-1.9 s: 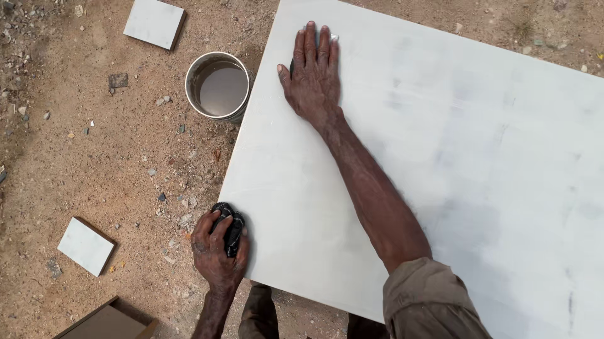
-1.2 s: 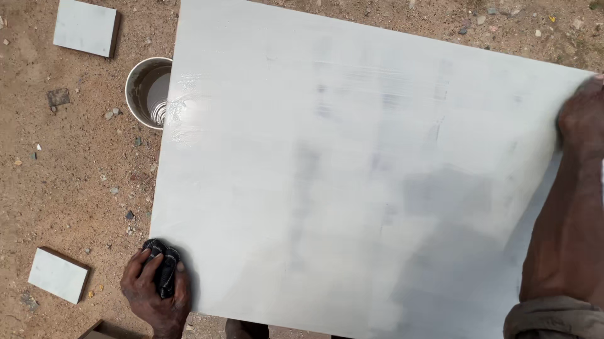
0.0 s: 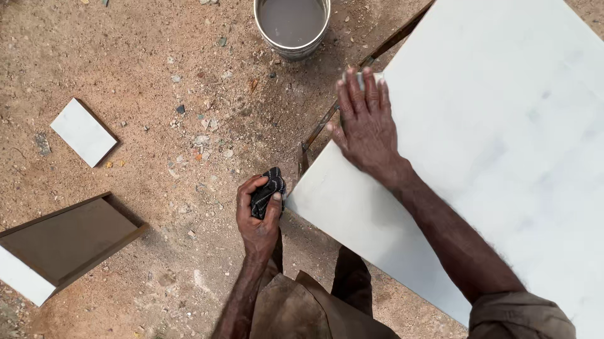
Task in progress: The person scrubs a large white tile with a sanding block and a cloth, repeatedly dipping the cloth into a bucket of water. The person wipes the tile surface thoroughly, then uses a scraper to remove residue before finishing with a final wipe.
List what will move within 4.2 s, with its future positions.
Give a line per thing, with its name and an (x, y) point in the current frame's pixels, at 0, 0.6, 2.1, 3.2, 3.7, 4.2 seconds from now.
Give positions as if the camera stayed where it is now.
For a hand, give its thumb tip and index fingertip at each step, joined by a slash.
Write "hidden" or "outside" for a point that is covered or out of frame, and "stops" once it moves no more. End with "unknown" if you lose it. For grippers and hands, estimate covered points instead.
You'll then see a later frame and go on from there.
black cloth: (269, 191) (321, 180) (306, 183) (288, 182) (284, 180) (280, 178)
gray sanding block: (365, 92) (352, 171) (465, 204) hidden (507, 254) hidden
left hand: (277, 195)/(267, 181) (327, 193)/(323, 173) (310, 190)/(309, 174) (292, 183)/(288, 171) (287, 184)/(283, 172) (282, 180)/(280, 169)
right hand: (325, 128)/(341, 82) (317, 199)/(331, 154) (428, 208)/(458, 185) (459, 270)/(496, 265) (483, 236)/(520, 230) unknown

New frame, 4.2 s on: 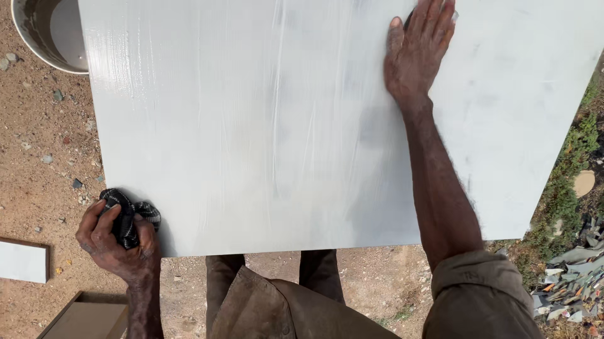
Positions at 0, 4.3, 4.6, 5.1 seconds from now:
black cloth: (127, 217) (283, 80) (283, 79) (288, 76)
gray sanding block: hidden hidden (452, 218) (417, 217)
left hand: (133, 217)/(117, 211) (297, 100)/(292, 69) (296, 101)/(292, 71) (303, 97)/(293, 63)

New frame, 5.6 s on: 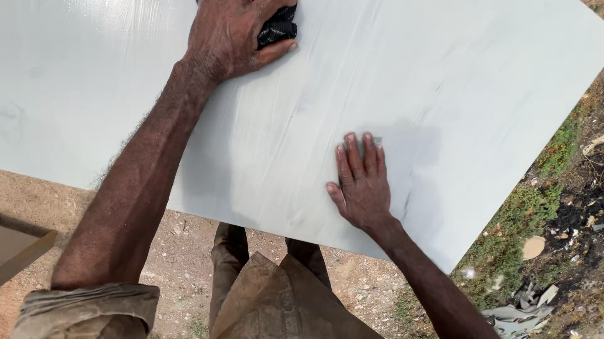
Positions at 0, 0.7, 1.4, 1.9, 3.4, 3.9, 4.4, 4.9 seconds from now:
black cloth: (276, 24) (274, 3) (140, 133) (131, 135) (228, 151) (231, 148) (240, 162) (210, 211)
gray sanding block: (363, 154) (321, 118) outside outside outside outside (80, 91) (130, 143)
left hand: (286, 47)/(282, 5) (286, 12)/outside (164, 135)/(138, 125) (155, 131)/(121, 126) (247, 155)/(231, 154) (249, 151)/(234, 151) (258, 169)/(243, 163) (239, 220)/(201, 211)
right hand: (323, 184)/(336, 145) (305, 158)/(294, 117) outside outside outside outside (109, 134)/(56, 102) (152, 157)/(107, 128)

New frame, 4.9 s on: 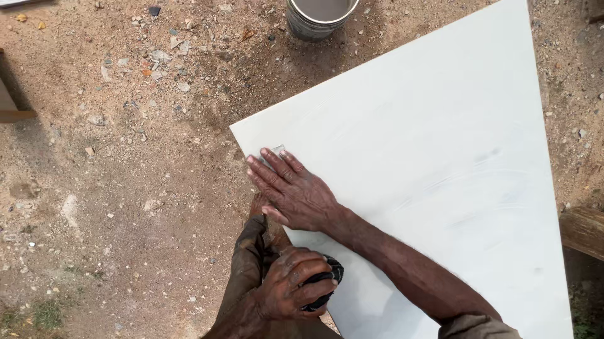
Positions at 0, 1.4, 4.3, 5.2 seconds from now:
black cloth: (324, 279) (270, 119) (214, 97) (241, 130)
gray sanding block: (274, 169) (426, 190) (525, 267) (437, 21)
left hand: (331, 298)/(334, 282) (264, 126)/(276, 111) (218, 102)/(220, 86) (249, 136)/(246, 116)
right hand: (276, 188)/(272, 149) (389, 204)/(412, 182) (521, 245)/(540, 252) (413, 27)/(450, 11)

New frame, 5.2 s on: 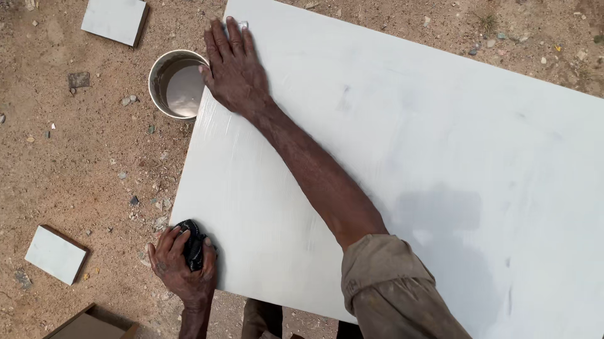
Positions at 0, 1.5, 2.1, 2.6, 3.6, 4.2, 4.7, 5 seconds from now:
black cloth: (192, 244) hidden (157, 215) (166, 212) (178, 214) (153, 290) (164, 303) (175, 306)
gray sanding block: (230, 42) (340, 180) outside (366, 269) hidden (288, 267) (234, 232) (337, 266)
left hand: (205, 240)/(186, 234) (183, 200)/(175, 191) (158, 211)/(156, 211) (167, 216)/(162, 209) (181, 211)/(171, 199) (155, 279)/(149, 270) (163, 297)/(157, 287) (174, 299)/(170, 289)
right hand: (221, 64)/(230, 28) (308, 191)/(343, 171) (579, 322)/outside (338, 292)/(360, 263) (451, 294)/(489, 287) (272, 298)/(255, 259) (239, 278)/(221, 243) (312, 289)/(330, 257)

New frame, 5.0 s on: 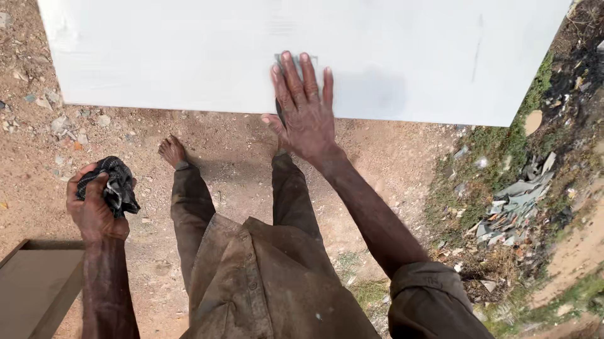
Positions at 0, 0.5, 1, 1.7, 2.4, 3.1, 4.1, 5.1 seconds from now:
black cloth: (112, 186) (160, 203) (49, 83) (50, 44) (91, 45) (93, 55) hidden outside
gray sanding block: (298, 82) (464, 88) (276, 20) outside outside outside outside (96, 100)
left hand: (107, 178)/(94, 169) (153, 193)/(143, 185) (62, 90)/(29, 69) (72, 42)/(30, 23) (112, 51)/(76, 26) (112, 62)/(79, 37) (80, 32)/(50, 4) outside
right hand: (274, 118)/(289, 72) (441, 74)/(473, 67) (253, 48)/(275, 5) outside outside outside outside (101, 108)/(100, 74)

